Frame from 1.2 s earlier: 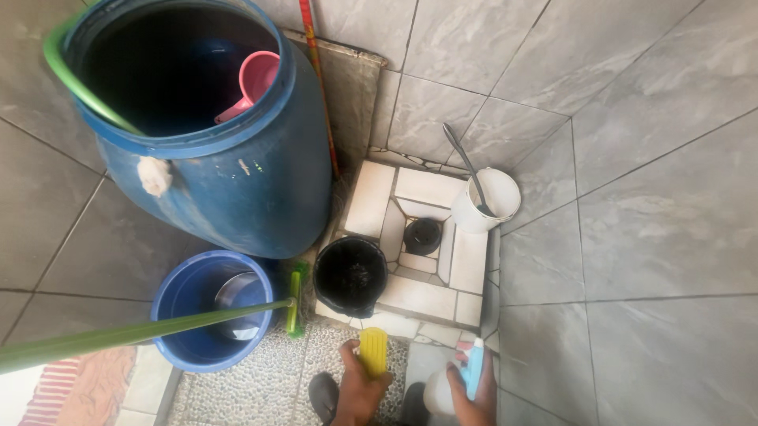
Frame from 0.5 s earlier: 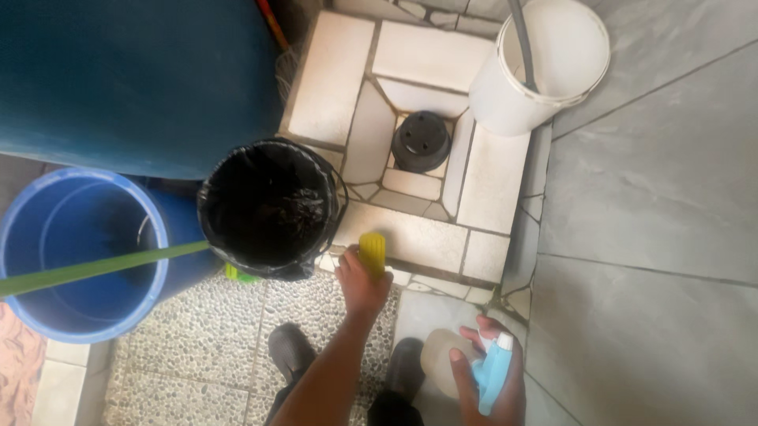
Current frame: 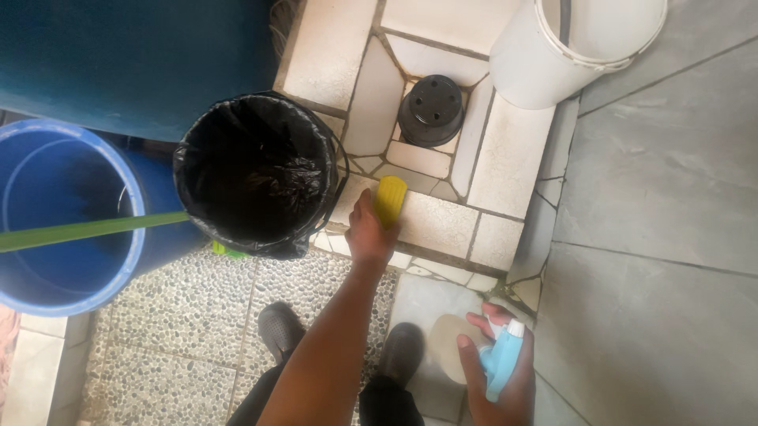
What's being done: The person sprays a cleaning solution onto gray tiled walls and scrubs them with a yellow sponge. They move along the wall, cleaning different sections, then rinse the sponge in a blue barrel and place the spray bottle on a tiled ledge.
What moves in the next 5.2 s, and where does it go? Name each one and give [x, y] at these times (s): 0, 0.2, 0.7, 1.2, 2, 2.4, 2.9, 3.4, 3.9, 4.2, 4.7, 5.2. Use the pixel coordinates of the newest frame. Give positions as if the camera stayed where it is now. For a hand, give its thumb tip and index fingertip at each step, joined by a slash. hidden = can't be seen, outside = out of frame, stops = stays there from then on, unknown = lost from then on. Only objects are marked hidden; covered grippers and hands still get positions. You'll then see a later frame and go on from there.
yellow scrub brush: [390, 201] [394, 226] [394, 226] hidden hidden hidden hidden hidden hidden hidden hidden hidden
spray bottle with blue trigger: [477, 353] [469, 377] outside hidden hidden hidden hidden outside hidden outside outside outside
left hand: [398, 226]/[365, 191] [384, 268]/[350, 227] outside unknown
right hand: [462, 340]/[490, 316] [453, 370]/[481, 339] outside/[210, 420] unknown

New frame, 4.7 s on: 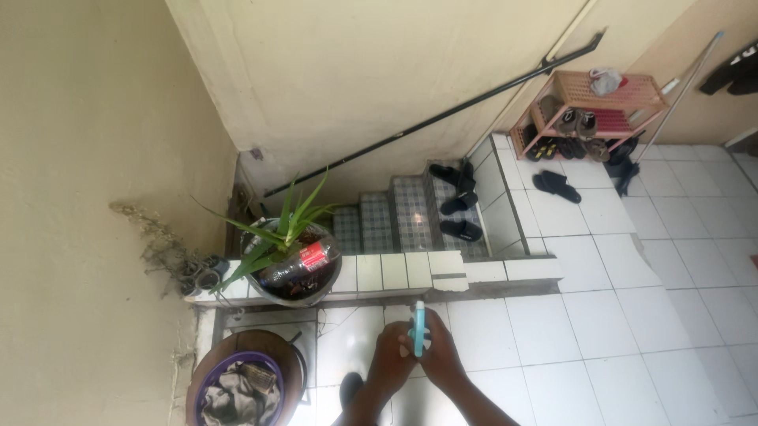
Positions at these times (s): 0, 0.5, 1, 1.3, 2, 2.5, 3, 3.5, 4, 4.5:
spray bottle with blue trigger: [417, 335] [378, 232] [327, 189] [328, 186] [298, 161] [298, 161] [319, 172] [291, 193] [261, 208] [261, 208]
purple basket of rags: [239, 394] [239, 394] [239, 394] [239, 394] [239, 394] [239, 394] [325, 185] [316, 211] [289, 229] [289, 229]
left hand: [419, 351]/[413, 331] [375, 237]/[364, 226] [335, 188]/[322, 183] [330, 185]/[319, 178] [322, 180]/[308, 174] [328, 194]/[319, 188] [334, 210]/[318, 206] [322, 232]/[305, 232] [318, 246]/[303, 254] [289, 305]/[275, 319]
right hand: [403, 338]/[414, 312] [371, 219]/[375, 205] [323, 177]/[319, 166] [323, 174]/[315, 162] [295, 153]/[286, 139] [292, 153]/[286, 145] [315, 165]/[310, 162] [295, 188]/[281, 180] [282, 200]/[264, 190] [261, 284]/[237, 281]

